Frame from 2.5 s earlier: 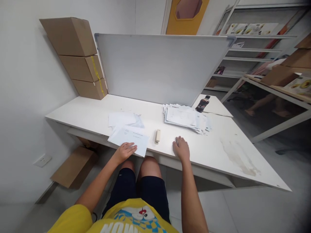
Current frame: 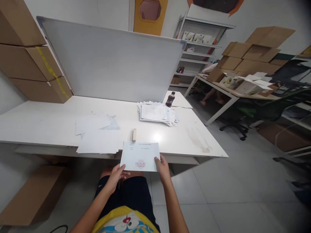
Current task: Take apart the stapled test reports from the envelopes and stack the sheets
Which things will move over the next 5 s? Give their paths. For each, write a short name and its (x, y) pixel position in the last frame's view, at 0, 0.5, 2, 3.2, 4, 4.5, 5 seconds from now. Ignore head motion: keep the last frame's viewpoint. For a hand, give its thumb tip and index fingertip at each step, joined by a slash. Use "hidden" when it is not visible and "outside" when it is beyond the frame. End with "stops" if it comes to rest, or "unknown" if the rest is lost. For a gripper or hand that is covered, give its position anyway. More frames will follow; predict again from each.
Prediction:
pale blue report sheets with red stamp: (140, 157) (142, 152) (180, 105) (155, 113) stops
plain white sheets: (100, 142) (100, 142) (100, 142) (123, 156) (134, 145) (137, 160) (144, 151)
left hand: (127, 164)/(128, 163) (132, 160)/(132, 162) (116, 171)/(118, 174) (117, 170)/(118, 173) (120, 145)/(119, 141) (121, 163)/(122, 160) (134, 155)/(135, 156)
right hand: (156, 156)/(155, 153) (154, 148)/(155, 142) (172, 116)/(171, 109) (135, 167)/(135, 161) (148, 145)/(147, 148) (153, 165)/(153, 160) (148, 154)/(147, 145)

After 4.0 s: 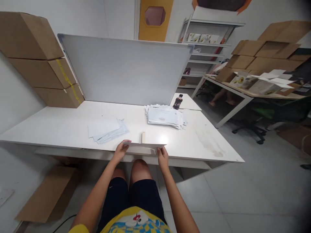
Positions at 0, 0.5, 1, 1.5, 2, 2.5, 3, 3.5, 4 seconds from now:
plain white sheets: (144, 148) (147, 163) (154, 153) (163, 156) (165, 158) (153, 153) (188, 97) (165, 114) (165, 114)
pale blue report sheets with red stamp: hidden hidden hidden hidden hidden hidden (106, 128) (105, 128) (109, 149)
left hand: (131, 147)/(130, 143) (131, 164)/(132, 162) (145, 157)/(145, 158) (147, 156)/(146, 159) (149, 159)/(148, 160) (138, 160)/(141, 162) (107, 133)/(102, 129) (107, 135)/(105, 132) (106, 160)/(111, 155)
right hand: (158, 147)/(157, 150) (164, 167)/(163, 162) (159, 156)/(157, 147) (147, 147)/(141, 141) (146, 147)/(142, 140) (164, 161)/(155, 157) (174, 115)/(170, 109) (156, 136)/(160, 132) (141, 172)/(139, 170)

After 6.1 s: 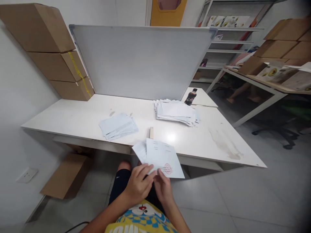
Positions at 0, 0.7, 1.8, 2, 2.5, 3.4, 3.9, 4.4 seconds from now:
pale blue report sheets with red stamp: (161, 159) (154, 162) (153, 153) (158, 156) (166, 151) (170, 151) (152, 147) (200, 97)
left hand: (150, 177)/(153, 170) (134, 158)/(137, 155) (134, 149)/(131, 144) (138, 156)/(132, 148) (152, 158)/(139, 146) (152, 152)/(152, 154) (129, 141)/(130, 140) (124, 130)/(120, 125)
right hand: (160, 169)/(159, 164) (178, 170)/(172, 160) (171, 155)/(169, 151) (174, 163)/(174, 159) (181, 150)/(181, 143) (156, 149)/(151, 138) (177, 156)/(167, 145) (187, 115)/(184, 106)

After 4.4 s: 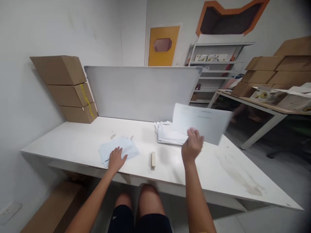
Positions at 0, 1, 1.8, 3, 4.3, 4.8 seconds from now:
pale blue report sheets with red stamp: (201, 124) (176, 135) stops
pale blue sheets with black logo: (117, 150) (127, 178) (148, 186) (170, 188) (176, 185) (164, 195)
pale blue sheets with black logo: hidden hidden (115, 159) (114, 152) stops
left hand: (125, 155)/(121, 148) (122, 190)/(134, 185) (104, 173)/(106, 164) (154, 190)/(155, 183) (158, 185)/(158, 185) (148, 197)/(148, 193)
right hand: (190, 140)/(186, 131) (151, 191)/(149, 188) (165, 196)/(165, 196) (191, 197)/(195, 208) (155, 174)/(150, 166) (169, 219)/(160, 202)

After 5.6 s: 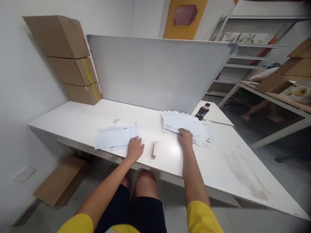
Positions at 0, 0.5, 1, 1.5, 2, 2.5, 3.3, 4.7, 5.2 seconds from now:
pale blue sheets with black logo: (114, 138) (117, 142) (124, 152) (133, 171) (150, 182) (162, 182) (169, 181) (170, 179) (155, 192)
left hand: (143, 145)/(142, 139) (141, 153)/(140, 144) (124, 165)/(133, 159) (120, 178)/(117, 165) (132, 179)/(133, 182) (145, 181)/(145, 181) (156, 180)/(156, 183) (156, 177)/(154, 182) (143, 185)/(141, 190)
right hand: (182, 132)/(180, 128) (181, 154)/(181, 150) (144, 179)/(141, 175) (148, 182)/(148, 177) (169, 192)/(167, 189) (180, 190)/(183, 196) (188, 179)/(180, 167) (160, 162)/(153, 155) (162, 171)/(155, 163)

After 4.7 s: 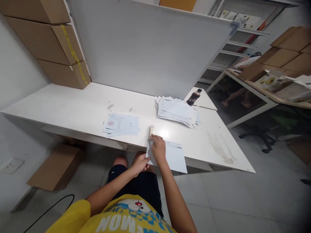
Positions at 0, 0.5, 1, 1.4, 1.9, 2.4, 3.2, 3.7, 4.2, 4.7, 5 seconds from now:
pale blue sheets with black logo: (168, 155) (157, 165) (151, 151) (177, 135) (179, 113) (182, 114) stops
printed report with stamp and logo: (121, 124) (121, 124) (121, 124) (121, 124) (125, 128) (129, 137) (144, 158) (169, 153) (168, 154) (165, 158) (174, 162)
left hand: (152, 156)/(150, 160) (142, 163)/(140, 168) (140, 150)/(140, 155) (137, 134)/(134, 126) (136, 135)/(135, 129) (137, 149)/(135, 136) (120, 160)/(131, 153) (144, 148)/(147, 144) (149, 141)/(153, 139) (146, 143)/(153, 139) (133, 148)/(138, 142)
right hand: (155, 144)/(149, 138) (158, 150)/(152, 144) (157, 176)/(160, 160) (196, 144)/(193, 137) (178, 121)/(177, 116) (171, 151)/(169, 148) (158, 161)/(158, 154) (183, 158)/(183, 153) (181, 158)/(180, 153) (179, 161)/(178, 154) (189, 165)/(189, 157)

